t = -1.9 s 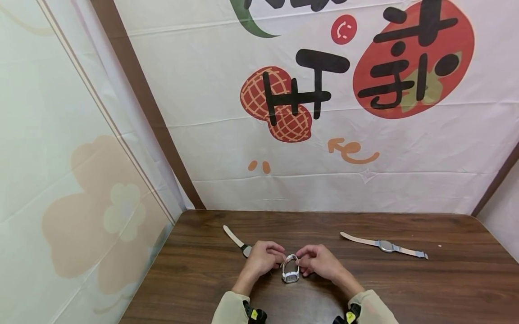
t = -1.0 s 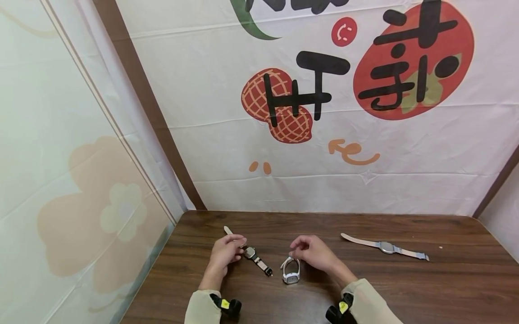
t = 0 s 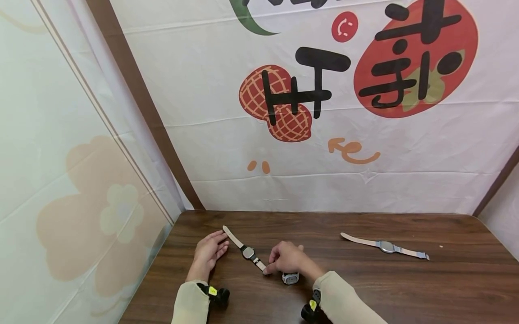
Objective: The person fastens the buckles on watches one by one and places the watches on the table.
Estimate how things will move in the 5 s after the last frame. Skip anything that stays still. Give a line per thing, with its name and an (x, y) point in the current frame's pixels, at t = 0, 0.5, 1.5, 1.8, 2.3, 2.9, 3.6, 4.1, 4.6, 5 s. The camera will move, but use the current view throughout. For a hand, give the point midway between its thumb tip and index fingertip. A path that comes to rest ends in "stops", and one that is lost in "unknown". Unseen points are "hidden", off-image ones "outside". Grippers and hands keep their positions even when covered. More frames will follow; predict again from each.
black watch with beige-lined strap: (248, 253) (249, 253) (255, 241) (261, 240) (275, 239) (291, 243) (305, 249) (310, 250) (313, 258) (313, 261)
left hand: (213, 233) (216, 233) (216, 227) (221, 222) (231, 220) (246, 220) (260, 223) (267, 225) (273, 227) (276, 229)
right hand: (257, 269) (257, 271) (265, 243) (271, 239) (285, 231) (303, 227) (317, 226) (323, 225) (325, 230) (323, 234)

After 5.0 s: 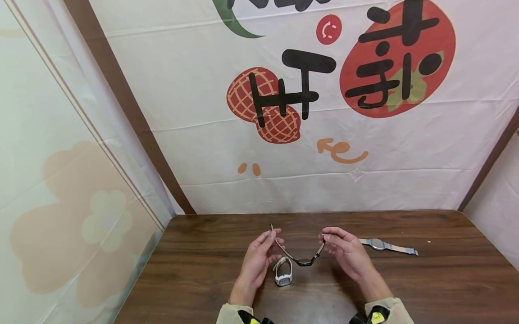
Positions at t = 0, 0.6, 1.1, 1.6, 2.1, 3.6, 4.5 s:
left hand: (268, 231) (280, 234) (280, 234) (285, 239) (288, 243) stops
right hand: (314, 234) (306, 230) (303, 236) (301, 233) (296, 236) (290, 245) (292, 240)

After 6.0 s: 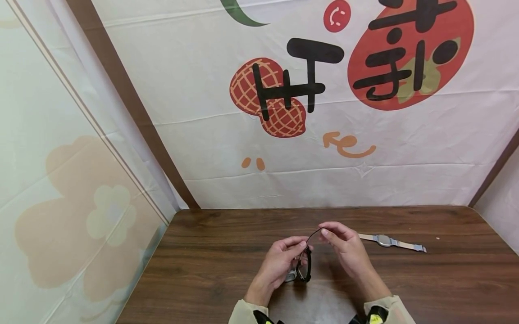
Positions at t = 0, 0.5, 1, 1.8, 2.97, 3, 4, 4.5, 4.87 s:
left hand: (299, 242) (296, 242) (289, 234) (290, 236) (292, 236) (292, 236) (293, 238) (292, 237) (290, 235)
right hand: (310, 228) (306, 230) (293, 246) stops

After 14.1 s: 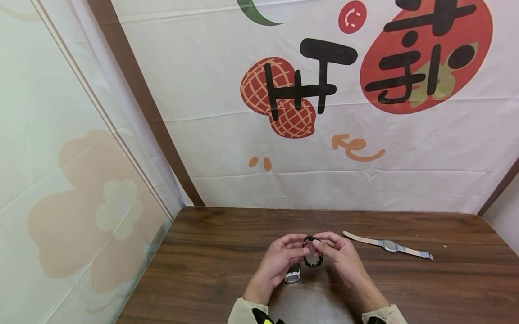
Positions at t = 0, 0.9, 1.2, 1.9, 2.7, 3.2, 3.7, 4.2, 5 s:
black watch with beige-lined strap: (313, 252) (311, 251) (309, 251) (312, 252) (320, 257) (324, 260) (325, 265) (325, 271) (324, 270)
left hand: (298, 243) (295, 241) (293, 240) (296, 241) (305, 246) (309, 249) (311, 254) (309, 260) (308, 259)
right hand: (303, 239) (303, 242) (301, 241) (304, 243) (313, 247) (316, 250) (318, 255) (317, 261) (317, 261)

